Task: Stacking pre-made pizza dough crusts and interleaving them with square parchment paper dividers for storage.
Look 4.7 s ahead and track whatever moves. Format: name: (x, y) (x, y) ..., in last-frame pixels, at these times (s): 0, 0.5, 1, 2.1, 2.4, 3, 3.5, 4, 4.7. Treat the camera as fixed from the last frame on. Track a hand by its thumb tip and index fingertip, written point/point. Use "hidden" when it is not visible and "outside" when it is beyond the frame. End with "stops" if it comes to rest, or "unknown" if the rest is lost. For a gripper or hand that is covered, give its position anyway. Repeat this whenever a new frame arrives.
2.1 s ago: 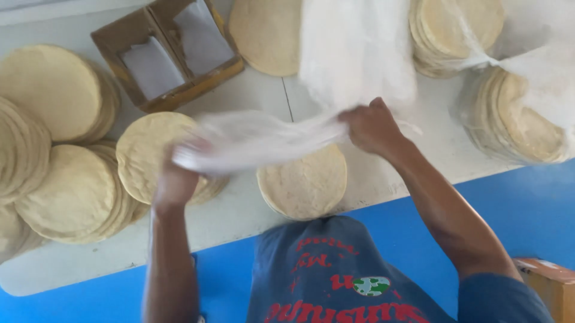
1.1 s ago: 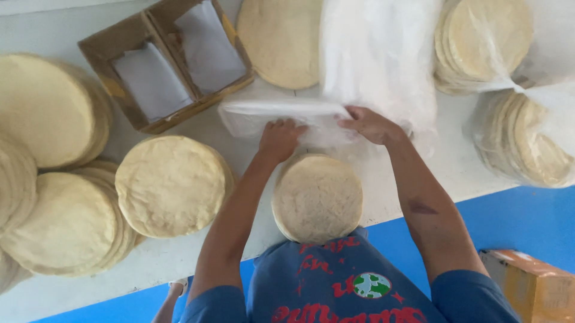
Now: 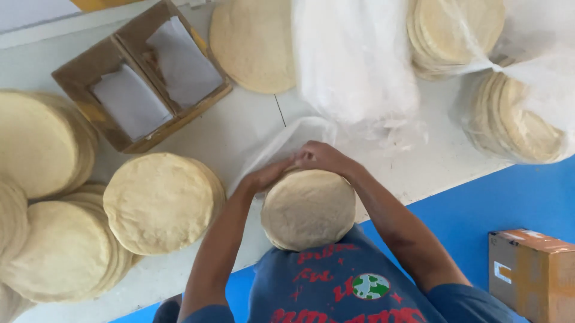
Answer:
clear plastic bag: (287, 144) (302, 152) (303, 145) (308, 146) (311, 188) (316, 221) (314, 212) (326, 211) (316, 221)
stack of pizza crusts: (308, 209) (308, 209) (308, 209) (308, 209) (308, 209) (308, 209) (308, 209) (308, 209) (319, 194)
left hand: (294, 152)/(302, 165) (274, 158)/(287, 166) (247, 163)/(237, 150) (263, 165)/(256, 157) (250, 195)/(246, 188) (269, 267)/(270, 256) (299, 245)/(284, 232) (261, 265)/(264, 255) (278, 248)/(273, 249)
right hand: (300, 162)/(300, 162) (334, 158)/(330, 164) (340, 148)/(345, 143) (353, 151)/(350, 146) (378, 191)/(378, 187) (381, 247)/(379, 247) (348, 224)/(350, 210) (396, 237)/(392, 228) (371, 262)/(374, 258)

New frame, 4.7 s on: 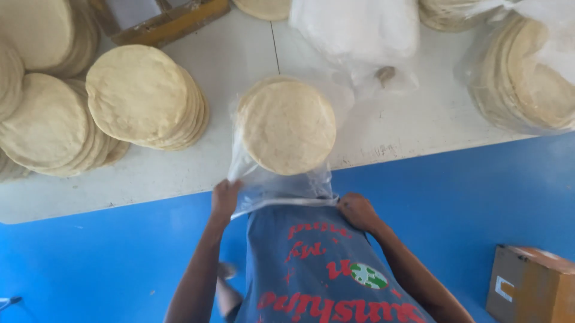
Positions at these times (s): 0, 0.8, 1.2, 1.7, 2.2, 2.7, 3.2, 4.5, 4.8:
clear plastic bag: (286, 157) (283, 156) (292, 146) (255, 152) (255, 154) (256, 131) (253, 126) (248, 128) (247, 129)
stack of pizza crusts: (287, 126) (275, 130) (274, 120) (258, 120) (296, 136) (306, 135) (289, 149) (237, 169) (255, 162)
left hand: (245, 178)/(242, 181) (267, 162)/(261, 150) (275, 164)/(272, 123) (188, 194)/(198, 192) (276, 146)/(276, 146) (249, 133)/(253, 127) (273, 119)/(278, 114) (255, 137)/(254, 128) (254, 137)/(251, 136)
right hand: (337, 204)/(342, 202) (263, 198)/(261, 187) (252, 197)/(247, 186) (308, 155)/(315, 127) (313, 109)/(317, 96) (310, 112)/(309, 91) (250, 124)/(252, 111) (218, 137)/(215, 118) (183, 92)/(193, 79)

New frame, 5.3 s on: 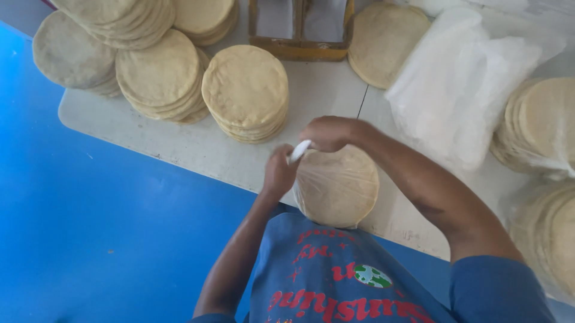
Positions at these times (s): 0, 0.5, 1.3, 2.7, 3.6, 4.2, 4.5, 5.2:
clear plastic bag: (323, 175) (319, 178) (285, 163) (294, 156) (292, 157) (298, 169) (424, 169) outside
stack of pizza crusts: (337, 186) (332, 191) (304, 166) (300, 161) (298, 161) (320, 179) (414, 180) outside
left hand: (303, 161)/(298, 157) (293, 179)/(281, 177) (268, 142)/(270, 148) (256, 137)/(256, 138) (236, 150)/(241, 154) (279, 169)/(286, 163) (368, 163)/(364, 162) (345, 201)/(342, 195)
right hand: (310, 144)/(308, 144) (293, 143)/(288, 143) (272, 144)/(278, 142) (263, 136)/(267, 135) (259, 149)/(261, 141) (299, 173)/(300, 163) (411, 160)/(412, 150) (568, 141)/outside

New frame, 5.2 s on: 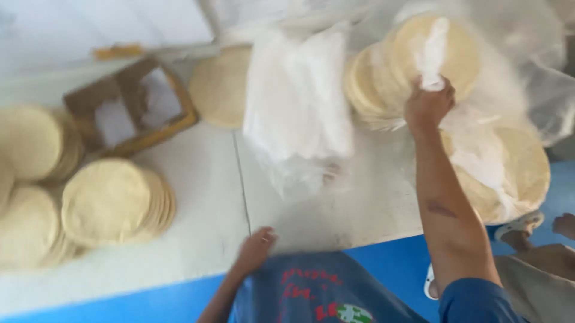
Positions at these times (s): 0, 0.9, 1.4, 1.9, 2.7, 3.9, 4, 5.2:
clear plastic bag: (431, 61) hidden hidden hidden hidden hidden hidden (397, 72)
stack of pizza crusts: (429, 65) hidden hidden hidden hidden hidden hidden (413, 68)
round pizza crust: (106, 202) (116, 186) (165, 189) (218, 204) (218, 204) hidden hidden hidden
round pizza crust: hidden hidden (53, 203) (67, 198) (90, 210) (232, 202) stops
round pizza crust: hidden hidden hidden hidden (56, 192) (56, 192) (56, 192) (72, 173)
square parchment paper sheet: hidden hidden hidden (109, 105) (206, 198) hidden hidden hidden
square parchment paper sheet: hidden hidden hidden hidden (106, 114) (106, 114) (106, 114) (205, 205)
left hand: (275, 238)/(273, 230) (64, 225)/(74, 221) (121, 236)/(117, 216) (112, 206)/(101, 188) (67, 207)/(65, 203) (163, 285)/(162, 271) (158, 284)/(157, 268) (76, 216)/(68, 202)
right hand: (419, 82)/(434, 76) (121, 172)/(136, 160) (161, 81)/(169, 84) (99, 118)/(102, 114) (198, 224)/(201, 213) (158, 164)/(160, 154) (123, 147)/(123, 137) (213, 226)/(213, 211)

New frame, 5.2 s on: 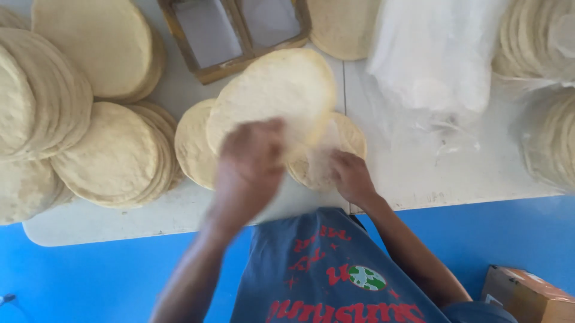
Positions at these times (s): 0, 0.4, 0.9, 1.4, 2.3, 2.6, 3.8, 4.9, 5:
round pizza crust: (271, 108) (319, 148) (307, 154) (307, 154) (307, 154) (307, 154) (307, 154) (297, 175) (294, 176)
round pizza crust: (202, 145) (202, 145) (202, 145) (199, 125) (326, 152) (327, 150) (341, 185) stops
square parchment paper sheet: (209, 32) (209, 32) (209, 32) outside hidden hidden (328, 139) (308, 134) (306, 135)
left hand: (278, 158)/(276, 141) (313, 148)/(296, 123) (218, 127)/(190, 96) (202, 119)/(180, 83) (329, 196)/(333, 169) (311, 128)/(303, 103) (315, 143)/(320, 128) (296, 153)/(290, 152) (298, 154)/(293, 153)
right hand: (331, 175)/(332, 160) (356, 150)/(370, 140) (209, 35)/(206, 20) (204, 17)/(205, 11) (358, 150)/(364, 138) (354, 150)/(372, 136) (375, 175)/(371, 162) (378, 176)/(364, 166) (376, 176)/(362, 167)

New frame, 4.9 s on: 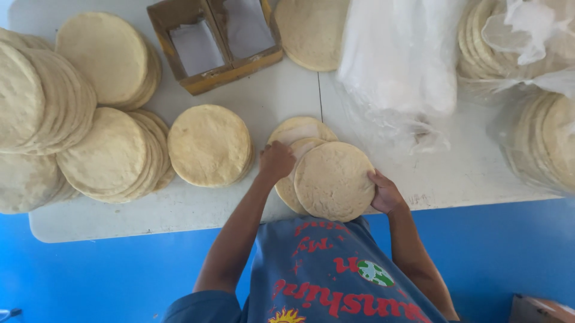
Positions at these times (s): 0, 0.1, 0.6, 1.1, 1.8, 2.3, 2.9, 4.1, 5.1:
round pizza crust: (335, 181) (333, 181) (347, 173) (320, 164) (309, 161) (313, 156) (322, 169) (322, 169) hidden
round pizza crust: (209, 145) (209, 145) (209, 145) (209, 145) (209, 145) (209, 145) (209, 145) (291, 102) (299, 145)
left hand: (290, 154)/(285, 155) (292, 154)/(288, 155) (293, 142)/(288, 139) (285, 155)/(274, 147) (291, 176)/(277, 179) (293, 164)/(274, 166) (222, 138)/(203, 119) (293, 149)/(301, 128) (235, 122)/(220, 103)
right hand: (370, 171)/(358, 164) (369, 171)/(356, 166) (384, 170)/(371, 159) (349, 163)/(348, 162) (336, 150)/(349, 133) (344, 132)/(351, 125) (233, 58)/(232, 52) (340, 154)/(339, 147) (223, 68)/(221, 59)

